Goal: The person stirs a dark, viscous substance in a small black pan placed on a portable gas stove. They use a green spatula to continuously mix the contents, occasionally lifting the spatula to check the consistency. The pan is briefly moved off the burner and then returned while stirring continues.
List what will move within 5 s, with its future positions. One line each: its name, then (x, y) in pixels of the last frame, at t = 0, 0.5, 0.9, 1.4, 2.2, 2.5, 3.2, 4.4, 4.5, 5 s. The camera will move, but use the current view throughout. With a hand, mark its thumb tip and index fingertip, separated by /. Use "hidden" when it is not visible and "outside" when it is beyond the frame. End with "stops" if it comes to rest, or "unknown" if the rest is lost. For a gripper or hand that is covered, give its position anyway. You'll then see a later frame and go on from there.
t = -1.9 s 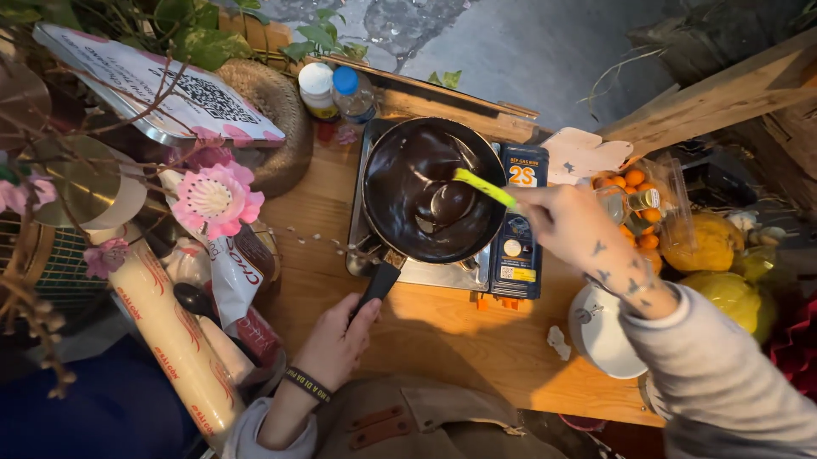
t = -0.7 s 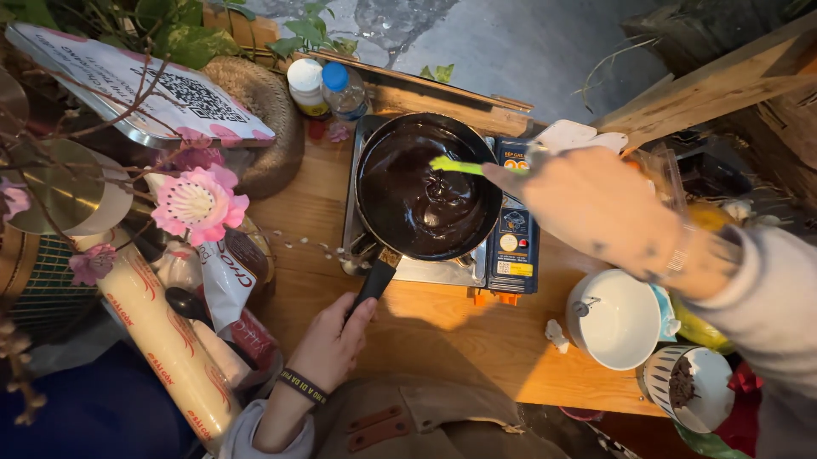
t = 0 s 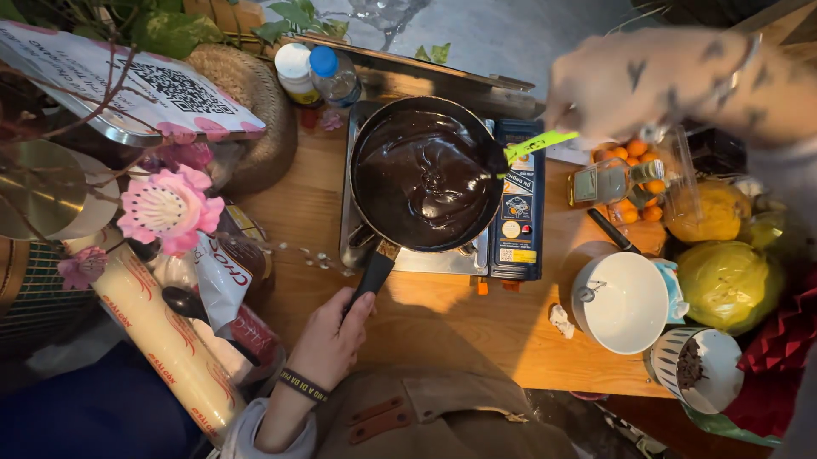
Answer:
green spatula: (530, 147) (482, 238) (422, 219) (463, 220) (505, 189) (435, 211) (442, 191) (472, 216) (494, 189) (499, 208)
right hand: (600, 135)/(607, 140) (510, 235)/(526, 262) (438, 245)/(428, 247) (504, 291)/(488, 237) (578, 234)/(539, 206) (486, 253)/(452, 218) (489, 218)/(457, 198) (522, 254)/(485, 228) (542, 240)/(510, 205) (546, 256)/(515, 223)

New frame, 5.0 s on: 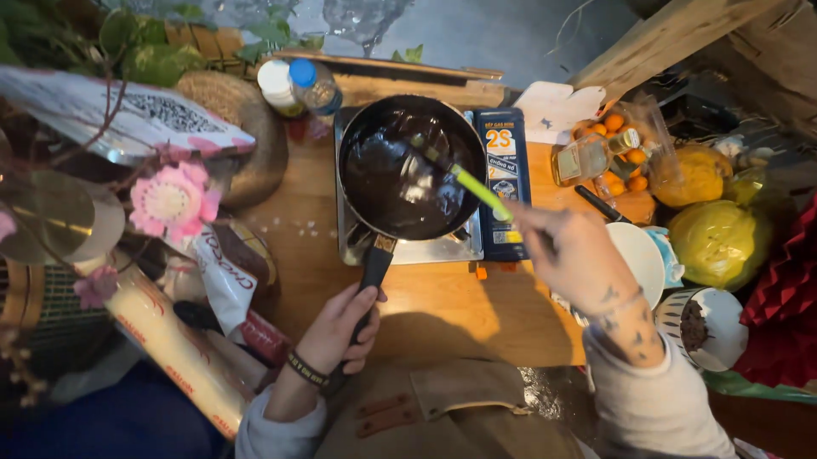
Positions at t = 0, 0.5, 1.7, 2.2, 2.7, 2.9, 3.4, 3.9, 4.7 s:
green spatula: (480, 191) (495, 200) (455, 113) (518, 148) (406, 243) (403, 206) (460, 209) (449, 193) (442, 218)
right hand: (530, 230)/(497, 203) (553, 227)/(523, 208) (489, 123)/(486, 110) (533, 129)/(528, 137) (429, 256)/(424, 274) (425, 234)/(417, 240) (522, 265)/(495, 225) (495, 256)/(473, 210) (506, 256)/(463, 223)

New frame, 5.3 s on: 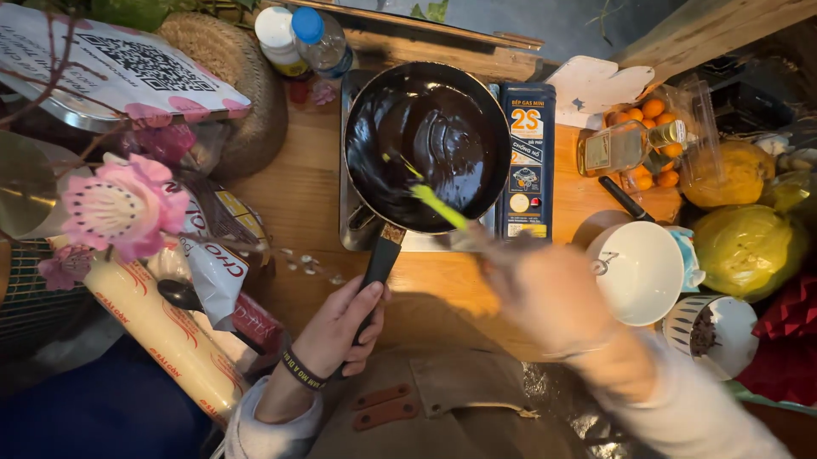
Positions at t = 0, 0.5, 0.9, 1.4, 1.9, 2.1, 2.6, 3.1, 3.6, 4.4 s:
green spatula: (444, 210) (444, 186) (499, 127) (556, 110) (435, 239) (433, 209) (505, 188) (482, 195) (471, 156) (515, 124)
right hand: (483, 266)/(464, 226) (478, 266)/(466, 212) (595, 143)/(546, 125) (561, 135)/(549, 140) (462, 253)/(459, 272) (458, 235)/(442, 249) (571, 228)/(537, 195) (536, 238)/(514, 205) (533, 165)/(512, 152) (585, 120)/(547, 106)

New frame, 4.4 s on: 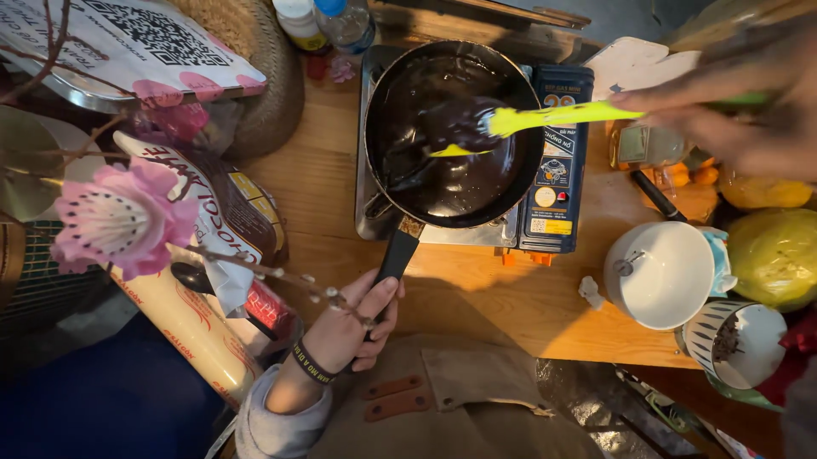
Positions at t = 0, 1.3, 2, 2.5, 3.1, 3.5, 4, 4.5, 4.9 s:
green spatula: (562, 116) (582, 87) (578, 95) (540, 138) (501, 188) (499, 128) (557, 148) (494, 194) (515, 137)
right hand: (646, 114)/(603, 97) (667, 74)/(628, 60) (649, 75)/(606, 73) (606, 126)/(572, 115) (556, 213)/(528, 197) (557, 159)/(540, 139) (634, 182)/(609, 175) (553, 238)/(535, 216) (561, 185)/(541, 167)

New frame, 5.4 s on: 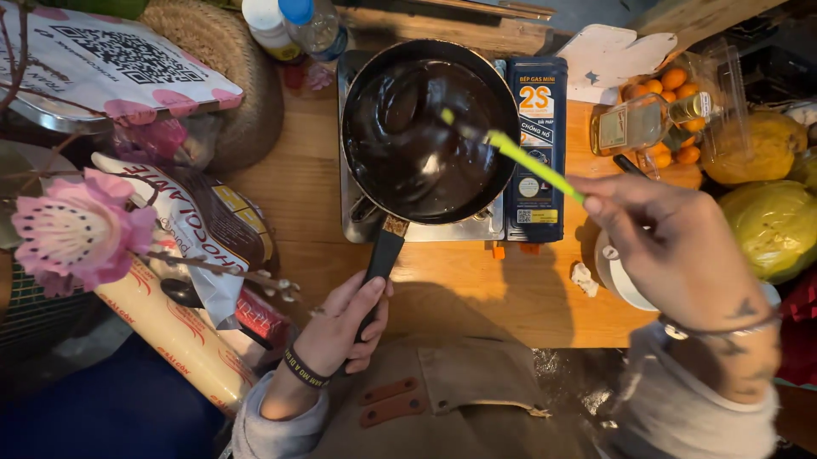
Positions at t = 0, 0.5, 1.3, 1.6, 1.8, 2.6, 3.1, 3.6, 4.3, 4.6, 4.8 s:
green spatula: (531, 163) (470, 198) (486, 200) (517, 154) (450, 179) (481, 76) (543, 85) (477, 225) (462, 168) (491, 181) (479, 188)
right hand: (592, 210)/(567, 192) (517, 242)/(494, 215) (543, 248)/(516, 221) (558, 207)/(542, 185) (490, 234)/(473, 198) (553, 66)/(606, 88) (597, 91)/(615, 101) (501, 226)/(529, 257) (478, 175)/(483, 201) (520, 237)/(531, 176) (512, 263)/(505, 215)

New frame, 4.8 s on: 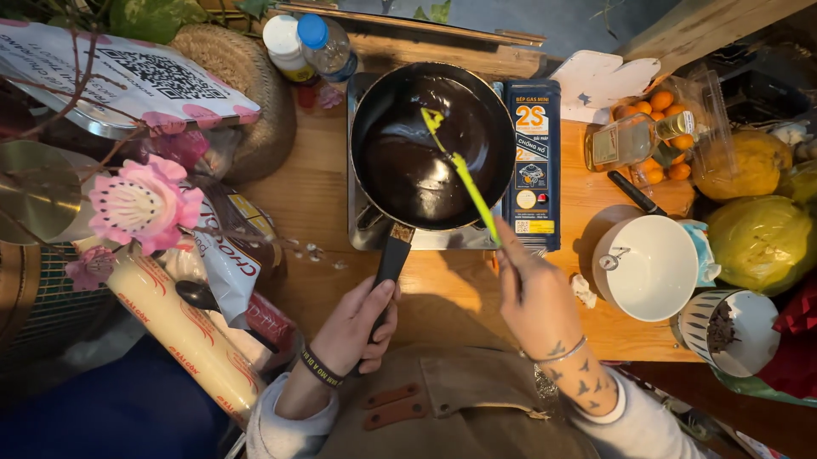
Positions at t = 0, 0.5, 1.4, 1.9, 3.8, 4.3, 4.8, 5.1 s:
green spatula: (475, 194) (484, 184) (498, 130) (471, 162) hidden (487, 85) (490, 185) (486, 200)
right hand: (507, 264)/(499, 218) (541, 232)/(522, 199) (565, 123)/(545, 110) (527, 165)/(513, 151) unknown

